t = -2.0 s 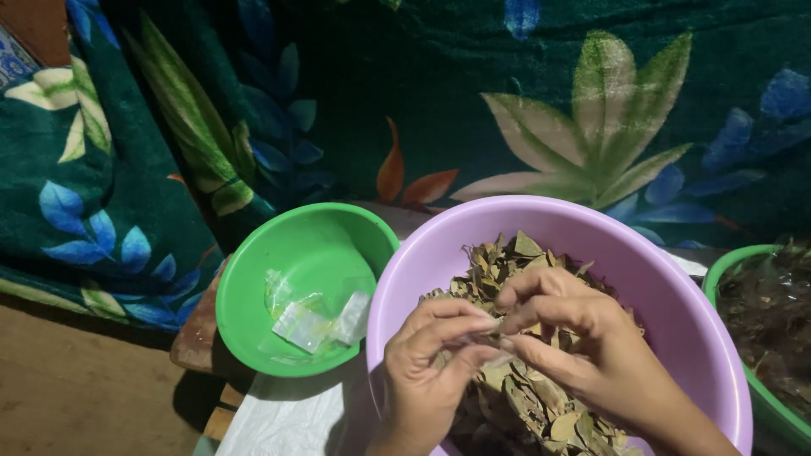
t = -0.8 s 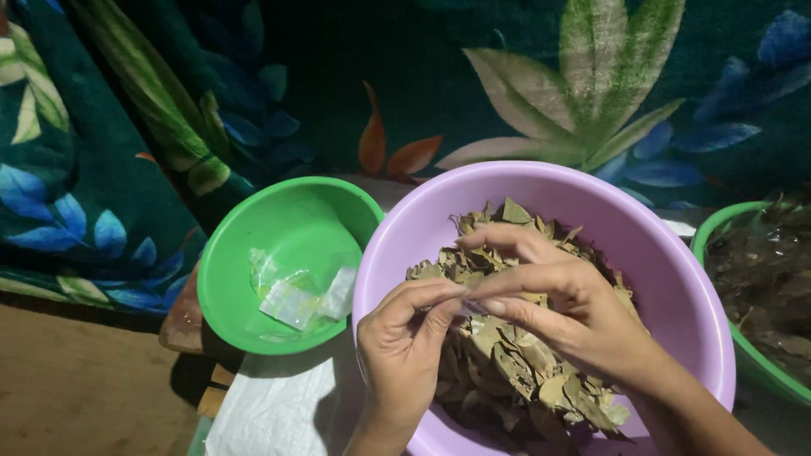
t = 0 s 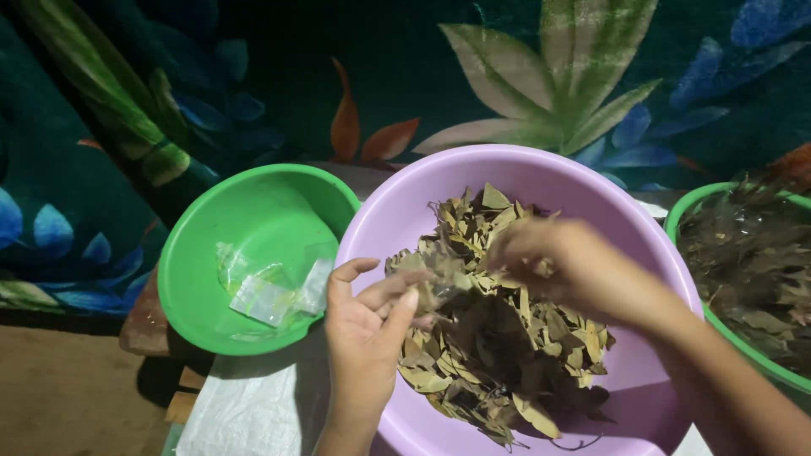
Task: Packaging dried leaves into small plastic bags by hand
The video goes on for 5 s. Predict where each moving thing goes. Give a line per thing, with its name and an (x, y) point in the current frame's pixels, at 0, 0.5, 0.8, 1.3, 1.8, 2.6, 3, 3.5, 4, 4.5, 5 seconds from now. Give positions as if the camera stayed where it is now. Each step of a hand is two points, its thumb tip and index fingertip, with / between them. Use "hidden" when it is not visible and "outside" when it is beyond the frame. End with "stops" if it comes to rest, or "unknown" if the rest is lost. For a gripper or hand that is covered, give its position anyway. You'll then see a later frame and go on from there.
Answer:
small clear plastic bag: (437, 281) (441, 289) (439, 283) (434, 276) (434, 321) (434, 330) (445, 332) (447, 337) (435, 326) (455, 315) (444, 316)
few dried bay leaves: hidden (476, 315) (475, 278) (487, 318) (443, 304) (429, 295) (444, 298) (442, 315) (434, 314) (468, 289) (475, 291)
left hand: (415, 296)/(382, 270) (416, 300)/(429, 286) (427, 302)/(435, 286) (417, 298)/(426, 284) (450, 318)/(453, 311) (442, 308)/(441, 311) (448, 317)/(442, 348) (464, 334)/(460, 343) (427, 313)/(445, 327) (440, 315)/(414, 260) (424, 304)/(404, 264)
right hand: (501, 284)/(487, 276) (489, 299)/(486, 298) (492, 288)/(477, 268) (503, 312)/(488, 302) (451, 311)/(450, 309) (450, 333)/(449, 324) (454, 318)/(463, 313) (453, 317)/(447, 311) (452, 334)/(433, 313) (492, 280)/(485, 254) (487, 288)/(480, 275)

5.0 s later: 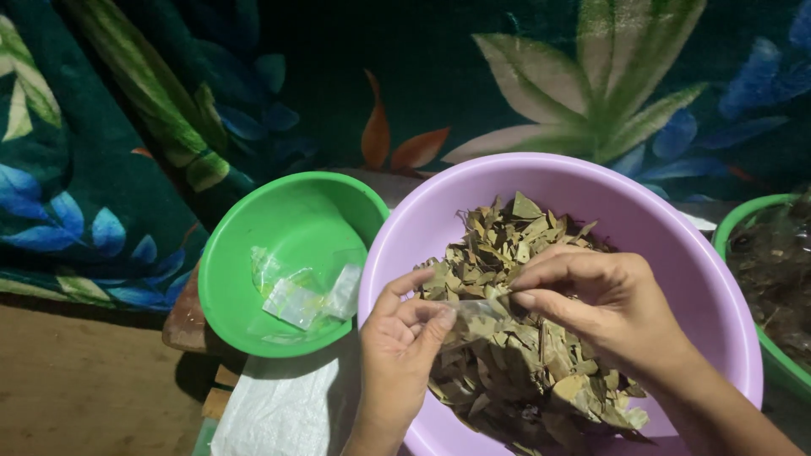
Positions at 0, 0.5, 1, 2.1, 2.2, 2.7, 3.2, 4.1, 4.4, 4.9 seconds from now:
small clear plastic bag: (474, 327) (479, 333) (478, 348) (474, 354) (476, 355) (479, 353) (473, 349) (458, 353) (466, 331) (438, 311)
few dried bay leaves: (507, 304) (505, 302) (502, 313) (510, 328) (508, 327) (486, 327) (476, 332) hidden hidden hidden
left hand: (454, 314)/(434, 273) (465, 327)/(453, 307) (467, 328)/(460, 333) (448, 318)/(462, 338) (457, 325)/(468, 345) (499, 350)/(480, 318) (484, 344)/(478, 313) (473, 330)/(464, 318) (457, 318)/(462, 306) (436, 317)/(434, 275)
right hand: (519, 302)/(512, 288) (520, 304)/(511, 284) (509, 318)/(511, 308) (518, 316)/(516, 310) (514, 316)/(512, 306) (497, 313)/(502, 313) (484, 327)/(472, 350) (486, 345)/(466, 332) (500, 313)/(484, 314) (497, 318)/(499, 327)

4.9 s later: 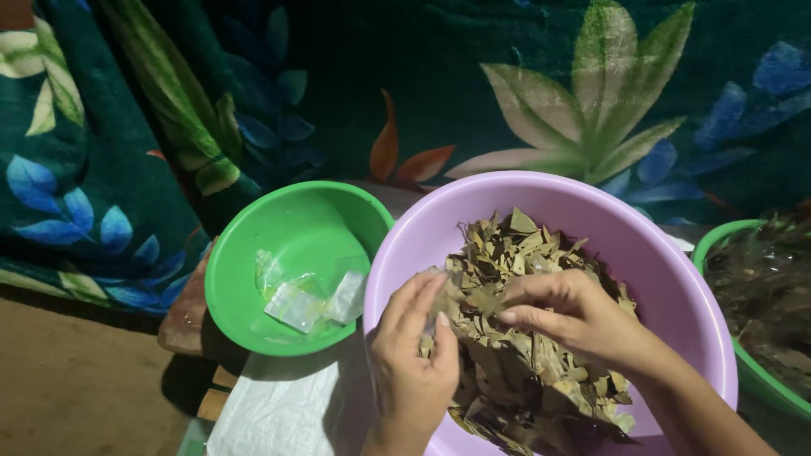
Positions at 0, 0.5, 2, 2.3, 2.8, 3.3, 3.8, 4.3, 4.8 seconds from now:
small clear plastic bag: (444, 310) (473, 330) (473, 338) (478, 348) (481, 358) (485, 368) (480, 348) (470, 334) (468, 332)
few dried bay leaves: (489, 300) (506, 309) (513, 287) (512, 296) (513, 310) (504, 319) (526, 318) (502, 308) (519, 296)
left hand: (442, 316)/(441, 276) (484, 324)/(474, 327) (481, 325)/(452, 273) (473, 325)/(479, 317) (483, 333)/(471, 299) (496, 343)/(481, 293) (477, 334)/(453, 273) (467, 322)/(437, 270) (451, 310)/(458, 318)
right hand: (498, 319)/(499, 329) (510, 310)/(515, 305) (517, 284)/(519, 272) (510, 300)/(515, 287) (513, 316)/(508, 297) (504, 327)/(493, 314) (519, 339)/(518, 336) (511, 320)/(506, 311) (531, 294)/(529, 273)

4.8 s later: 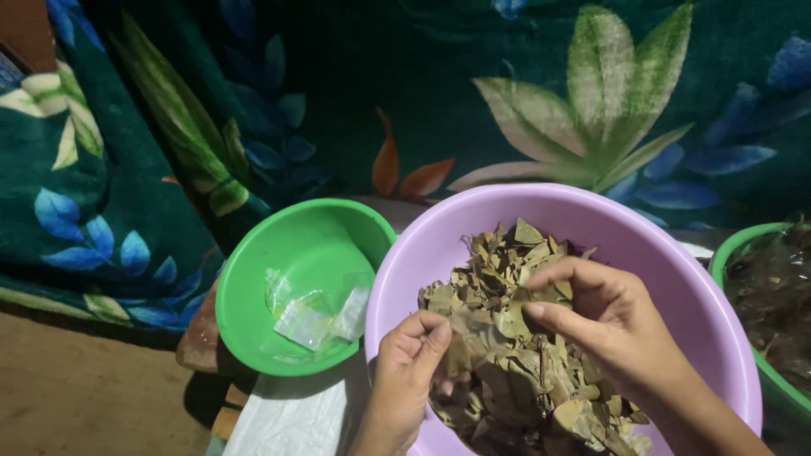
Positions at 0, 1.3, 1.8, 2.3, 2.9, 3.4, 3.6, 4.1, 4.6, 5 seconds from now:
small clear plastic bag: (469, 350) (474, 351) (470, 353) (476, 359) (456, 345) (475, 353) (497, 357) (527, 348) (521, 354) (523, 358)
few dried bay leaves: (517, 314) (514, 316) (503, 338) (513, 334) (543, 314) (581, 307) (572, 313) (559, 316) (550, 332) (535, 338)
left hand: (451, 327)/(459, 336) (452, 332)/(458, 331) (452, 333)/(456, 338) (457, 334)/(468, 348) (450, 296)/(466, 337) (484, 306)/(490, 350) (491, 313)/(502, 348) (529, 374)/(511, 336) (521, 364)/(516, 338) (533, 369)/(520, 337)
right hand: (529, 311)/(526, 290) (514, 323)/(523, 303) (508, 337)/(517, 328) (515, 331)/(515, 328) (561, 301)/(530, 262) (598, 313)/(582, 287) (578, 323)/(571, 301) (556, 312)/(564, 305) (571, 330)/(552, 322) (530, 324)/(540, 322)

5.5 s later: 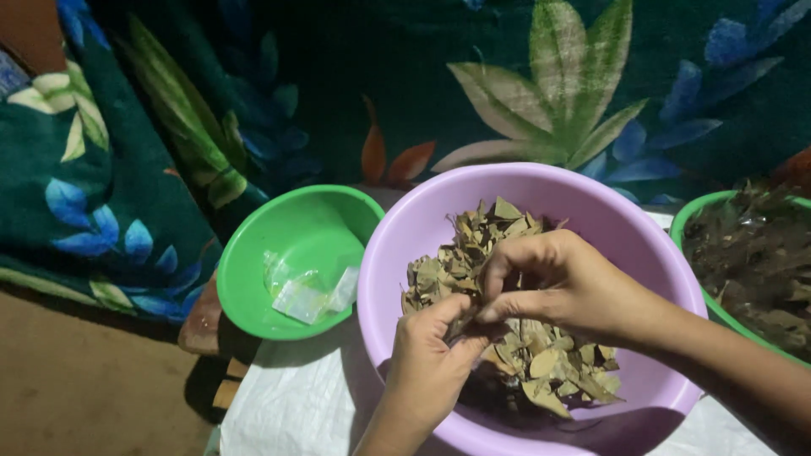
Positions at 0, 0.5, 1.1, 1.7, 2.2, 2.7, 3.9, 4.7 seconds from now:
small clear plastic bag: (474, 327) (494, 342) (528, 337) (478, 317) (486, 311) (474, 311) (507, 319) (661, 160)
left hand: (505, 329)/(488, 336) (529, 356)/(477, 262) (590, 379)/(494, 264) (499, 321)/(484, 278) (499, 318)/(496, 295) (484, 304)/(482, 299) (500, 313)/(510, 306) (472, 378)/(451, 330)
right hand: (479, 318)/(490, 312) (508, 333)/(518, 330) (534, 328)/(545, 323) (492, 311)/(487, 308) (515, 292)/(520, 290) (487, 331)/(500, 336) (515, 310)/(521, 307) (690, 155)/(692, 146)

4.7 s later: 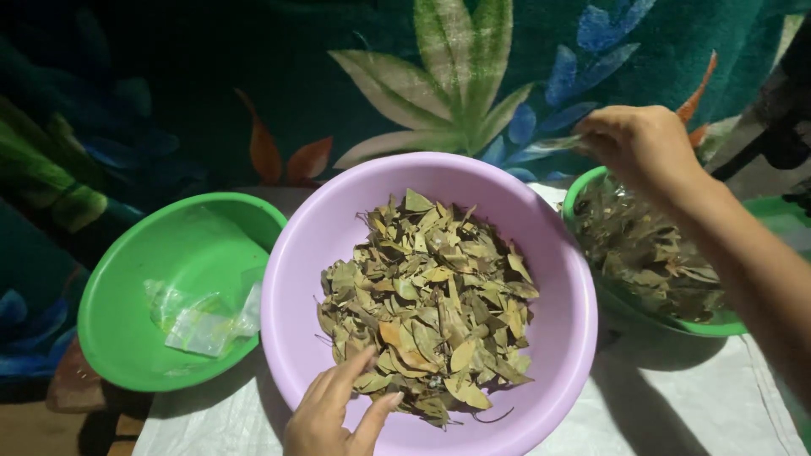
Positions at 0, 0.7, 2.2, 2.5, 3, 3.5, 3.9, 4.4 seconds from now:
pile of dried leaves: (426, 307) (426, 307) (432, 319) (431, 310) (439, 317) stops
left hand: (398, 394)/(372, 347) (422, 406)/(405, 367) (405, 389)/(391, 365) (407, 393)/(389, 364) (384, 270)/(385, 256) (435, 257)/(416, 222) (406, 245)/(402, 210) (424, 263)/(407, 227)
right hand: (576, 141)/(577, 132) (588, 196)/(586, 202) (451, 357)/(386, 313) (458, 268)/(428, 252) (439, 246)/(419, 232) (420, 229)/(414, 214) (428, 244)/(417, 227) (413, 227)/(419, 215)

